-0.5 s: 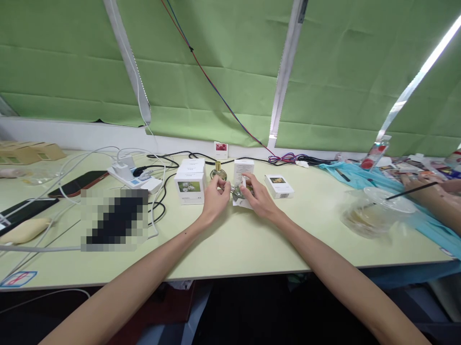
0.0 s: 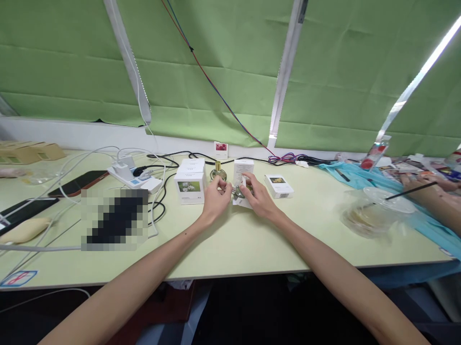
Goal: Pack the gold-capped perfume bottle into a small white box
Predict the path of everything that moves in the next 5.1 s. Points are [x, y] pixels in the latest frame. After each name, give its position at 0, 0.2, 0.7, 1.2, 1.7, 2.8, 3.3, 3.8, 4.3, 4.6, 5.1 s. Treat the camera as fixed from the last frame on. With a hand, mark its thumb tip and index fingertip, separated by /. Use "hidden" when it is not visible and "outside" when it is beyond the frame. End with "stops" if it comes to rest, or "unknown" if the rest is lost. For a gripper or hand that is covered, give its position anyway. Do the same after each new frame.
left hand: [231, 184]/[224, 189] [232, 185]/[225, 189] [233, 186]/[225, 191] [234, 185]/[226, 190] [234, 184]/[226, 189] [235, 185]/[227, 190] [238, 186]/[228, 192] [239, 186]/[229, 193] [241, 187]/[230, 193] [240, 187]/[231, 193] [241, 185]/[237, 190]

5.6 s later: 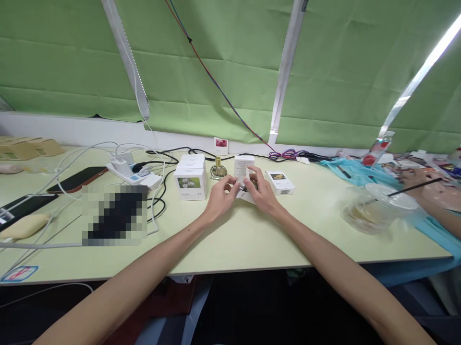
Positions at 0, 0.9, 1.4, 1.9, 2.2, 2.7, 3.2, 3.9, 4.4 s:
left hand: [242, 182]/[238, 187] [243, 184]/[239, 185] [244, 183]/[235, 187] [244, 184]/[236, 188] [245, 183]/[236, 189] [245, 184]/[237, 190] [248, 187]/[242, 192] [247, 189]/[245, 193] [247, 191]/[247, 195]

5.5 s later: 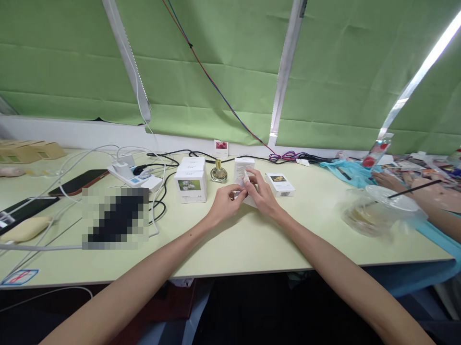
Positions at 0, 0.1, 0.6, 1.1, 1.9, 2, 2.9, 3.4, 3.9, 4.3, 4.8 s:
left hand: [249, 191]/[249, 196] [248, 189]/[250, 194] [248, 188]/[251, 189] [246, 187]/[247, 184] [245, 185]/[243, 179] [244, 183]/[243, 179] [248, 187]/[240, 173] [248, 188]/[238, 176] [249, 188]/[245, 176] [248, 188]/[248, 181] [250, 188]/[248, 182]
right hand: [245, 182]/[244, 171] [247, 180]/[246, 170] [256, 174]/[253, 164] [255, 174]/[253, 164] [253, 175]/[251, 166] [253, 174]/[250, 167] [253, 174]/[249, 168] stops

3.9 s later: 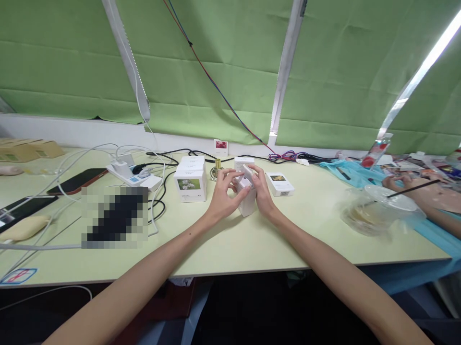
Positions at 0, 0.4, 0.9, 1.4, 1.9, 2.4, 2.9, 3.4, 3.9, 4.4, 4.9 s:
left hand: [248, 187]/[245, 175] [248, 187]/[247, 180] [249, 188]/[247, 182] [251, 189]/[247, 182] [252, 187]/[246, 182] [248, 185]/[245, 184] [245, 184]/[246, 184] [243, 184]/[242, 177] [244, 184]/[240, 175] [243, 186]/[237, 173] [240, 183]/[236, 172]
right hand: [253, 173]/[248, 167] [252, 173]/[247, 167] [251, 174]/[246, 167] [251, 174]/[246, 167] [252, 174]/[247, 167] [253, 173]/[248, 167] [252, 173]/[248, 166] [249, 175]/[247, 166] [242, 180]/[241, 167] [240, 184]/[238, 168] [243, 185]/[238, 167]

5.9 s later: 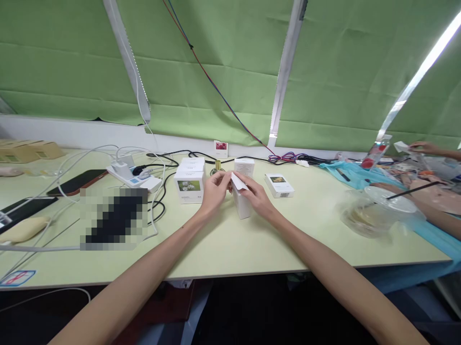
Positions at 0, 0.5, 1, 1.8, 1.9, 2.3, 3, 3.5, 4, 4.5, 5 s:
right hand: [240, 190]/[230, 173] [244, 187]/[237, 176] [249, 185]/[239, 178] [249, 182]/[238, 177] [249, 182]/[238, 177] [250, 185]/[238, 177] [246, 179]/[237, 178] stops

